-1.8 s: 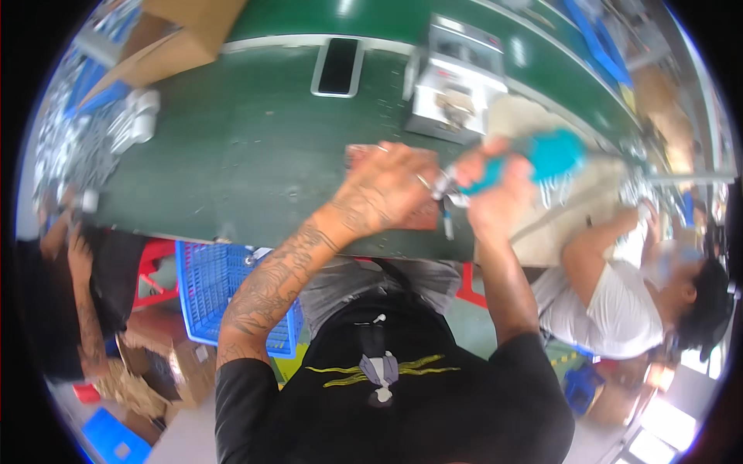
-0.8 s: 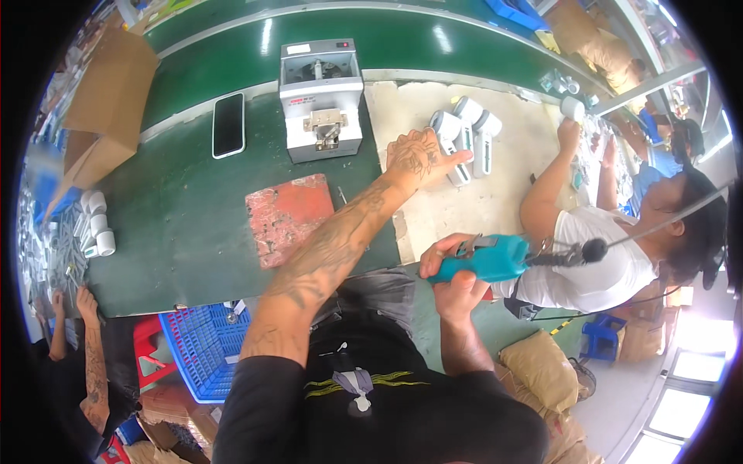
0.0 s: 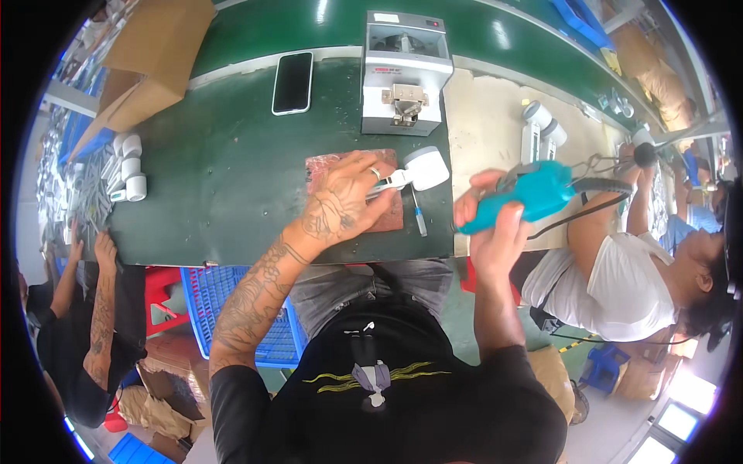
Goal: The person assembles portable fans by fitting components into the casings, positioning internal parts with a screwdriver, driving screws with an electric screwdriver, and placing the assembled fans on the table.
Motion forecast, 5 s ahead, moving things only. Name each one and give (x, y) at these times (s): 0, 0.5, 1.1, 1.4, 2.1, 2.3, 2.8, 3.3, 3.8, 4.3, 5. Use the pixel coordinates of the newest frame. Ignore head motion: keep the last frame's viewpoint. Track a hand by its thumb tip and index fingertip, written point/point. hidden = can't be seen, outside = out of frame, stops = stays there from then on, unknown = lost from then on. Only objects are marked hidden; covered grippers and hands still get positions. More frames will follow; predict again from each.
teal electric screwdriver: (522, 198) (455, 62) (458, 104) (449, 111) (462, 58) (458, 60) (463, 119) (458, 128) (545, 227) (528, 228) (552, 262)
white portable fan: (411, 174) (403, 181) (403, 180) (402, 181) (402, 173) (403, 174) (399, 172) (396, 173) (297, 193) (130, 221) (130, 221)
white portable fan: (534, 125) (534, 125) (534, 125) (534, 125) (534, 125) (534, 125) (534, 125) (534, 125) (534, 125) (534, 125) (475, 91)
left hand: (391, 191)/(390, 171) (383, 177)/(389, 166) (384, 178)/(387, 165) (385, 180)/(387, 166) (381, 170)/(387, 158) (383, 174)/(390, 159) (389, 182)/(387, 162) (388, 180)/(388, 160) (282, 206)/(294, 182) (182, 176)/(175, 157) (487, 107)/(461, 96)
right hand: (511, 202)/(474, 176) (432, 54)/(416, 60) (428, 100)/(411, 105) (422, 109)/(408, 117) (436, 45)/(419, 54) (434, 54)/(420, 62) (436, 116)/(418, 116) (429, 128)/(415, 135) (587, 259)/(526, 194) (532, 250)/(492, 204) (545, 285)/(511, 237)

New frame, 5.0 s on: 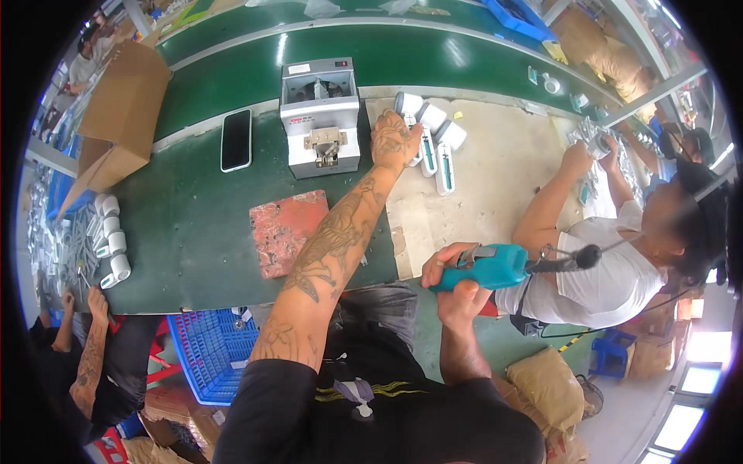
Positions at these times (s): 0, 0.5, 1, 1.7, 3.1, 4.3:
teal electric screwdriver: (483, 268) (469, 249) (418, 205) (349, 97) (366, 112) (361, 159)
white portable fan: (407, 116) (404, 170) (317, 226) (313, 221) (316, 213) (316, 212)
left hand: (420, 128)/(395, 124) (399, 189)/(385, 175) (332, 239)/(324, 223) (331, 229)/(325, 203) (327, 221)/(321, 200) (321, 218)/(320, 200)
right hand: (472, 293)/(441, 251) (456, 268)/(429, 233) (404, 222)/(372, 189) (324, 97)/(322, 106) (332, 109)/(327, 117) (332, 168)/(333, 172)

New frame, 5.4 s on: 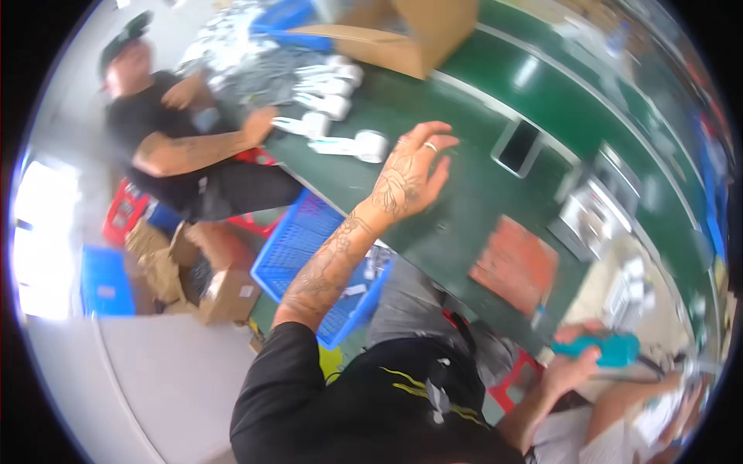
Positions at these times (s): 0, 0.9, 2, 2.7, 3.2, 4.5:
teal electric screwdriver: (601, 349) (593, 370) (627, 205) (608, 240) (632, 235) (618, 257)
white portable fan: hidden (628, 255) (554, 263) (543, 256) (537, 264) (551, 263)
left hand: (444, 166)/(453, 142) (614, 266)/(606, 249) (536, 268)/(545, 246) (532, 264)/(530, 244) (538, 264)/(539, 246) (532, 260)/(539, 246)
right hand: (594, 352)/(589, 323) (579, 370)/(580, 345) (617, 196)/(602, 194) (591, 231)/(575, 228) (633, 222)/(615, 206) (614, 244)/(591, 232)

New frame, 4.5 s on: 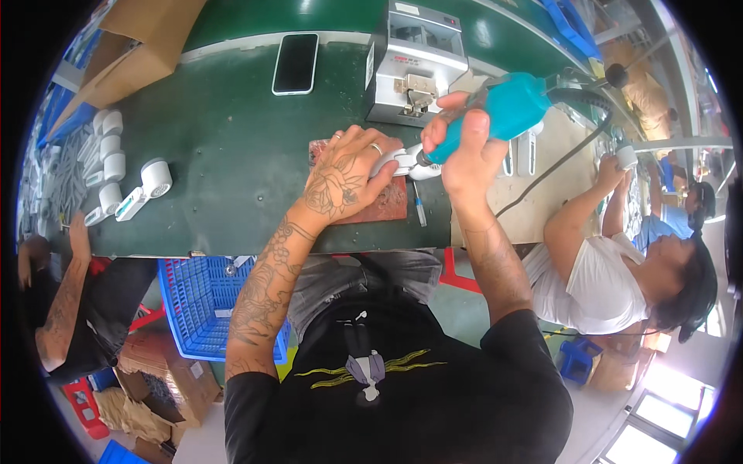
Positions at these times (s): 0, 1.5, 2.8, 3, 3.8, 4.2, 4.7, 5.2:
teal electric screwdriver: (493, 115) (515, 118) (511, 120) (508, 118) (506, 122) (507, 125) stops
white portable fan: (106, 203) (106, 203) (106, 203) (106, 203) (106, 203) (104, 205) (100, 185) (94, 180)
white portable fan: (147, 188) (147, 188) (147, 188) (159, 185) (165, 179) stops
white portable fan: (410, 162) (187, 206) (183, 209) (181, 212) (164, 220) (166, 208) stops
left hand: (393, 167)/(393, 147) (179, 223)/(158, 194) (220, 179)/(169, 168) (212, 190)/(168, 171) (197, 176)/(164, 170) (114, 195)/(94, 211) (136, 139)/(104, 157) (128, 145)/(102, 152)
right hand: (479, 104)/(444, 102) (509, 109)/(507, 92) (499, 111)/(497, 94) (496, 111)/(493, 92) (495, 115)/(491, 95) (499, 117)/(494, 95) (500, 119)/(495, 103) (505, 122)/(498, 102)

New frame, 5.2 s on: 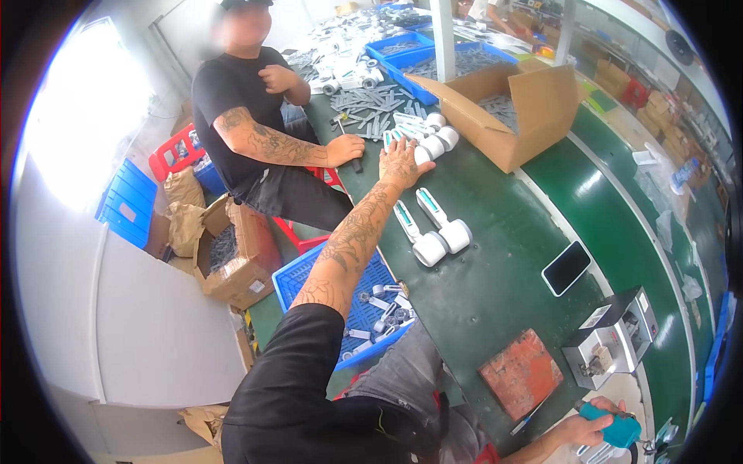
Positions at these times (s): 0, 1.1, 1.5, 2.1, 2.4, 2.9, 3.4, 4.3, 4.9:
teal electric screwdriver: (611, 425) (611, 425) (611, 423) (608, 424) (607, 421) (609, 423) (612, 411) (611, 424) (607, 442)
white portable fan: (446, 226) (445, 224) (430, 221) (473, 190) (473, 165) stops
white portable fan: (420, 239) (413, 229) (398, 230) (442, 193) (443, 170) (453, 179) stops
left hand: (433, 166)/(414, 141) (459, 252)/(455, 219) (443, 248)/(439, 218) (481, 215)/(480, 186) (480, 186)/(478, 160) (506, 214)/(510, 180) (512, 280)/(516, 258) (514, 284)/(516, 264) (513, 284)/(516, 265)
right hand: (613, 418)/(622, 402) (612, 416)/(622, 400) (610, 416)/(621, 399) (607, 418)/(618, 399) (603, 413)/(615, 396) (610, 415)/(621, 397) (613, 406)/(620, 389) (604, 411)/(606, 396) (611, 423)/(611, 410)

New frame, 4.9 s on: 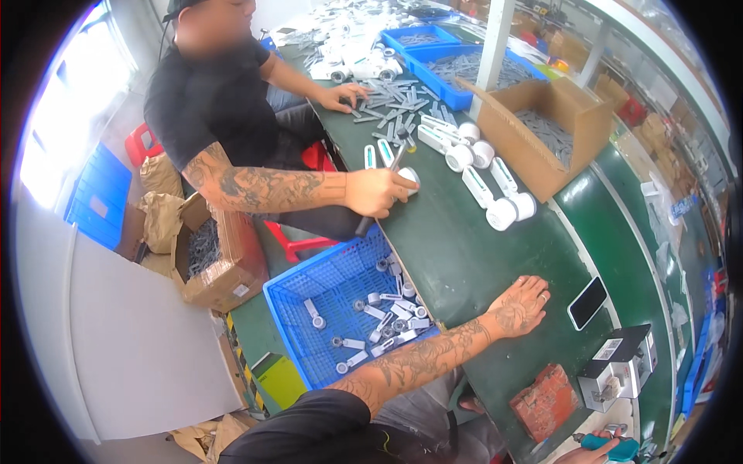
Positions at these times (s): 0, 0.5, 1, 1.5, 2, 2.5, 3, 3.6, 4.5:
teal electric screwdriver: (611, 447) outside outside outside (644, 438) (652, 394) (638, 409) (626, 424) (627, 396)
white portable fan: hidden (625, 444) (604, 425) (594, 436) (580, 418) (581, 412) (580, 413) (571, 416) (587, 398)
left hand: (541, 312)/(545, 294) (598, 431)/(604, 420) (594, 430)/(595, 408) (571, 431)/(581, 421) (562, 407)/(570, 399) (567, 403)/(572, 396) (567, 405)/(573, 397) stops
right hand: (615, 432)/(614, 419) outside outside outside/(590, 457) (643, 432)/(636, 407) (649, 379)/(639, 373) (632, 398)/(619, 386) (631, 415)/(624, 399) (536, 455)/(548, 447)

